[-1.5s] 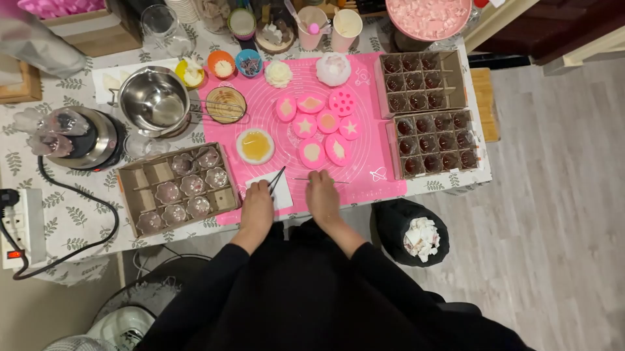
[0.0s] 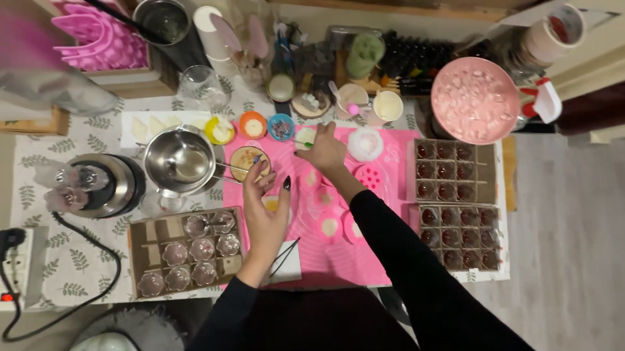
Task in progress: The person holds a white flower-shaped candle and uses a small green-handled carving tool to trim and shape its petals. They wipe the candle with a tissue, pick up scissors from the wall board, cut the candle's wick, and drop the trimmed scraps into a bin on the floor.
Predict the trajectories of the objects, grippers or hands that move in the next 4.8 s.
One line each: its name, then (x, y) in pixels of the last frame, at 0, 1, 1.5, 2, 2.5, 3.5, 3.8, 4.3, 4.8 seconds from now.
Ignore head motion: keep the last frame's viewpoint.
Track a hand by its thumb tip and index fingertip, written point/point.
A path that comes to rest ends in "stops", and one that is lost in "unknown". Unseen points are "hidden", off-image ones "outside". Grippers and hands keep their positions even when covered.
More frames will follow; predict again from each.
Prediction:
white flower-shaped candle: (306, 138) (317, 172) (343, 213) (339, 223) (339, 223) (347, 225) (347, 224) stops
green-handled carving tool: (309, 145) (327, 185) (446, 202) (442, 259) (419, 296) (420, 295) (417, 288) (412, 278) (409, 273)
left hand: (285, 190)/(260, 163) (286, 163)/(303, 168) (319, 218)/(330, 214) (318, 232)/(329, 223) (323, 234)/(330, 211) (331, 235)/(337, 208) (332, 233)/(338, 208) (334, 232)/(341, 207) (332, 227)/(341, 211)
right hand: (296, 156)/(320, 127) (315, 197)/(327, 151) (428, 208)/(411, 193) (415, 259)/(410, 239) (390, 278)/(397, 270) (390, 275)/(393, 267) (388, 270)/(390, 261) (383, 263)/(386, 251) (382, 258)/(383, 247)

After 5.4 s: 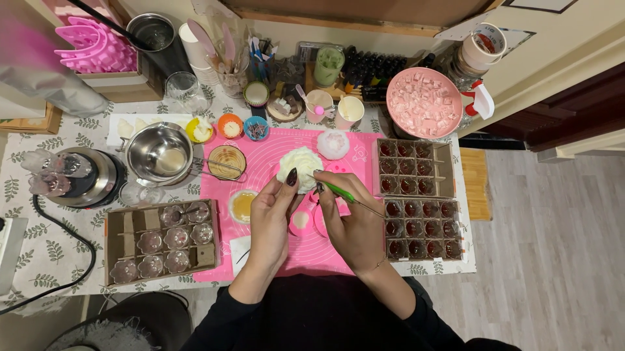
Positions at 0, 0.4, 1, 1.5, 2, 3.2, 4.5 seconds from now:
white flower-shaped candle: (301, 170) (301, 169) (297, 167) (296, 167) (297, 168) (289, 162) (290, 164)
green-handled carving tool: (342, 193) (339, 192) (332, 190) (329, 188) (326, 187) (327, 179) (319, 181)
left hand: (291, 181)/(300, 172) (291, 180)/(300, 171) (286, 179)/(296, 173) (286, 177)/(295, 169) (286, 178)/(296, 170) (285, 175)/(289, 163) (287, 177)/(290, 166)

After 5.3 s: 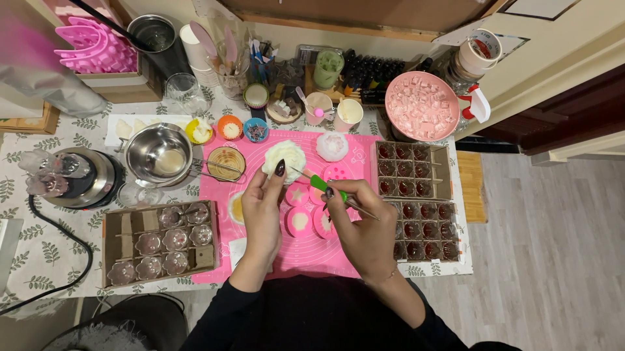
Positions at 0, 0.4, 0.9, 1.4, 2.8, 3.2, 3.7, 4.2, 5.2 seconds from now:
white flower-shaped candle: (285, 162) (286, 162) (290, 165) (293, 169) (280, 213) (284, 207) (283, 205) (287, 203) (230, 199)
green-handled carving tool: (328, 188) (344, 191) (339, 194) (331, 193) (297, 218) (300, 212) (300, 208) (306, 212) (305, 219)
left hand: (279, 173)/(283, 162) (274, 173)/(281, 162) (276, 174)/(285, 164) (282, 178)/(286, 172) (272, 217)/(281, 209) (276, 212)/(285, 205) (276, 208)/(284, 202) (278, 206)/(285, 204) (218, 205)/(226, 197)
right hand: (330, 194)/(330, 187) (350, 198)/(349, 188) (347, 200)/(345, 191) (335, 198)/(333, 188) (296, 219)/(297, 213) (298, 216)/(299, 208) (295, 212)/(294, 205) (297, 215)/(292, 208) (321, 213)/(315, 212)

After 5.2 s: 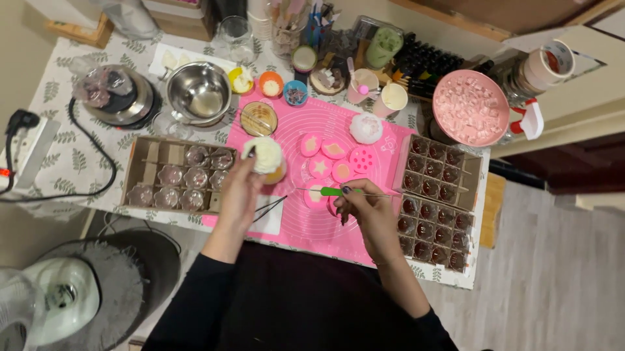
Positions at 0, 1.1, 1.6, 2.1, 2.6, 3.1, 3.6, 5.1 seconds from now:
white flower-shaped candle: (263, 155) (297, 219) (296, 220) (304, 213) stops
green-handled carving tool: (333, 192) (353, 206) (347, 207) (331, 209) (273, 174) (211, 125) (202, 121) (221, 134)
left hand: (250, 159)/(258, 154) (294, 215)/(297, 214) (289, 215)/(277, 212) (265, 218)/(264, 211) (223, 194)/(228, 186) (173, 135)/(192, 135) (183, 118)/(195, 122) (97, 81)/(94, 78)
right hand: (350, 190)/(344, 188) (367, 204)/(359, 203) (359, 204)/(350, 201) (340, 205)/(333, 204) (287, 176)/(278, 171) (226, 129)/(219, 121) (214, 128)/(209, 119) (227, 144)/(222, 132)

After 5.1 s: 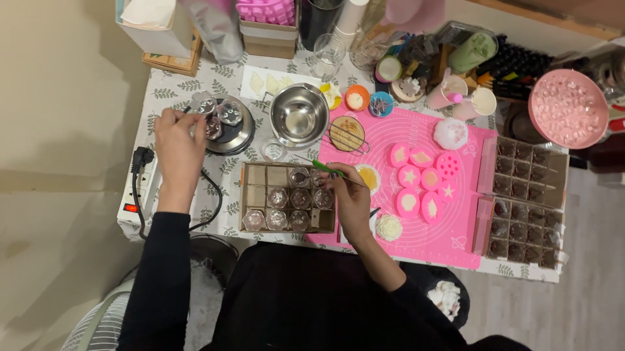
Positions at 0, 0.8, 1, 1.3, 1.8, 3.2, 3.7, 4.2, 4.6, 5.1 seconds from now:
green-handled carving tool: (327, 169) (427, 205) (425, 225) (436, 249) (471, 259) hidden (431, 275) (460, 276) (455, 258) (438, 256)
white tissue: (355, 234) (355, 234) (355, 234) (355, 234) (355, 234) (417, 247) (374, 194) (437, 232) (435, 219) (429, 219)
black tweezers: (373, 213) (373, 213) (373, 213) (368, 220) (377, 211) (363, 203) stops
left hand: (203, 121)/(199, 118) (352, 218)/(360, 211) (350, 225)/(357, 216) (359, 235)/(360, 221) (365, 221)/(370, 206) (410, 249)/(411, 237) (361, 195)/(365, 192) (427, 232)/(432, 222) (422, 221)/(429, 214) (419, 219)/(422, 215)
right hand: (334, 178)/(328, 166) (447, 218)/(434, 204) (444, 239)/(433, 223) (452, 264)/(441, 247) (488, 275)/(474, 259) (426, 279)/(412, 274) (439, 292)/(432, 275) (464, 284)/(448, 280) (461, 257)/(445, 259) (445, 260)/(433, 254)

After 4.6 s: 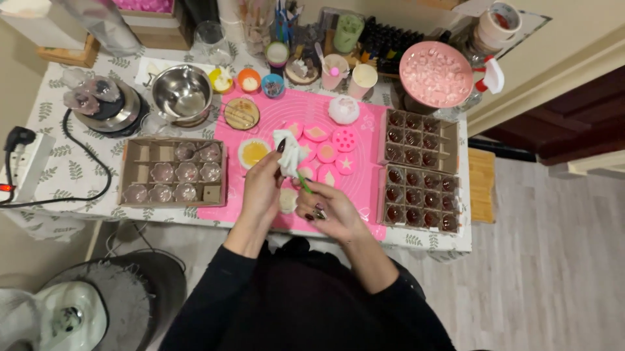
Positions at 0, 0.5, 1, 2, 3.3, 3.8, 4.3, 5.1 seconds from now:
green-handled carving tool: (304, 182) (292, 185) (287, 157) (276, 106) hidden hidden hidden hidden
white tissue: (290, 153) (285, 154) (278, 156) (246, 97) (249, 89) (265, 161) (252, 200) (252, 203)
left hand: (278, 156)/(288, 152) (276, 155)/(282, 153) (272, 151)/(273, 153) (235, 93)/(241, 93) (232, 85)/(243, 86) (251, 159)/(257, 155) (242, 190)/(246, 181) (241, 193)/(242, 186)
right hand: (310, 181)/(294, 183) (296, 186)/(290, 186) (289, 187)/(291, 181) (268, 116)/(265, 117) (264, 77)/(256, 81) (281, 163)/(286, 162) (280, 214)/(294, 210) (277, 202)/(305, 193)

